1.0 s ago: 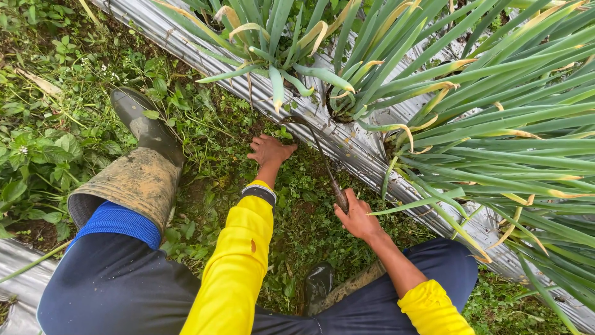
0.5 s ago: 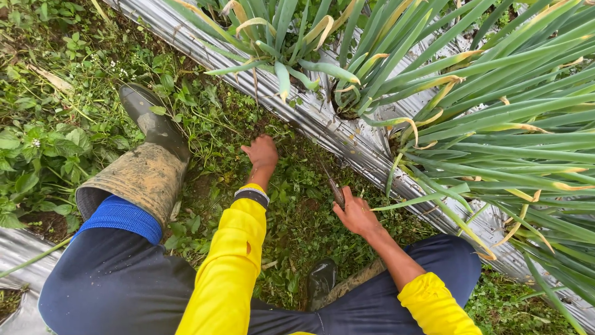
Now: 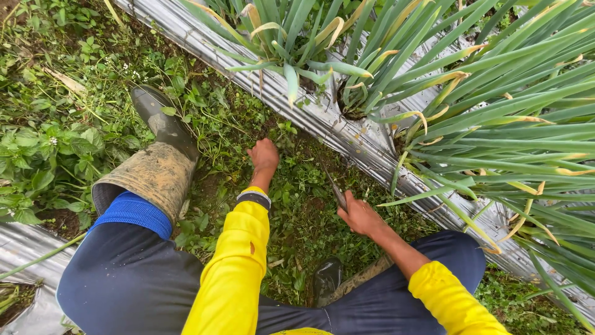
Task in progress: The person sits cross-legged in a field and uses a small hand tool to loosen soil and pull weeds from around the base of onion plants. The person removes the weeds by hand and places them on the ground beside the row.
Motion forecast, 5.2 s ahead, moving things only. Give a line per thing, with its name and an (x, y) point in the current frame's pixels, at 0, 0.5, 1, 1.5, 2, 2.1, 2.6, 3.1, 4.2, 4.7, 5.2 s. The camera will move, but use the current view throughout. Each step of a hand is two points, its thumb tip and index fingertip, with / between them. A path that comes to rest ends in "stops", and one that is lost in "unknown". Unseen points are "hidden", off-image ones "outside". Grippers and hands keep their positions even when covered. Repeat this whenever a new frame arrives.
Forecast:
small curved sickle with dark handle: (327, 174) (318, 137) (321, 161) (325, 183) (327, 207) (330, 212) (342, 183) (359, 186) (353, 190) (341, 213) (334, 235)
bunch of small green weeds: (267, 141) (267, 144) (265, 146) (266, 149) (263, 168) (265, 173) (287, 179) (306, 179) (291, 183) (286, 198) (289, 212)
left hand: (272, 153)/(272, 153) (273, 153)/(270, 155) (270, 154)/(270, 157) (270, 158)/(270, 160) (269, 179)/(269, 181) (271, 186)/(271, 188) (295, 186)/(291, 193) (327, 168)/(295, 175) (293, 187)/(292, 191) (289, 200)/(289, 203) (290, 212)/(290, 217)
right hand: (339, 211)/(346, 197) (323, 182)/(330, 175) (329, 200)/(337, 194) (338, 223)/(347, 211) (340, 243)/(344, 228) (350, 244)/(352, 233) (355, 218)/(360, 203) (370, 218)/(375, 204) (369, 222)/(374, 210) (363, 240)/(364, 231) (343, 256)/(346, 237)

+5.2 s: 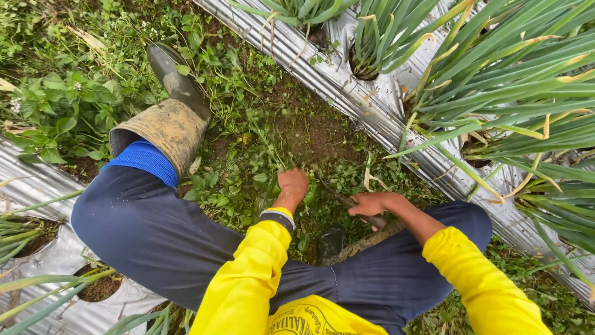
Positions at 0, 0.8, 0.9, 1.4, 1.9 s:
small curved sickle with dark handle: (340, 197) (350, 145) (342, 146) (306, 188) (313, 146)
bunch of small green weeds: (297, 173) (362, 213) (352, 207) stops
left hand: (298, 179)/(297, 184) (360, 219)/(349, 202) (315, 197)/(308, 184) (267, 118)/(267, 98) (269, 103)/(266, 83)
right hand: (349, 216)/(353, 201) (360, 167)/(371, 150) (349, 170)/(358, 156) (314, 214)/(320, 206) (313, 166)/(316, 169)

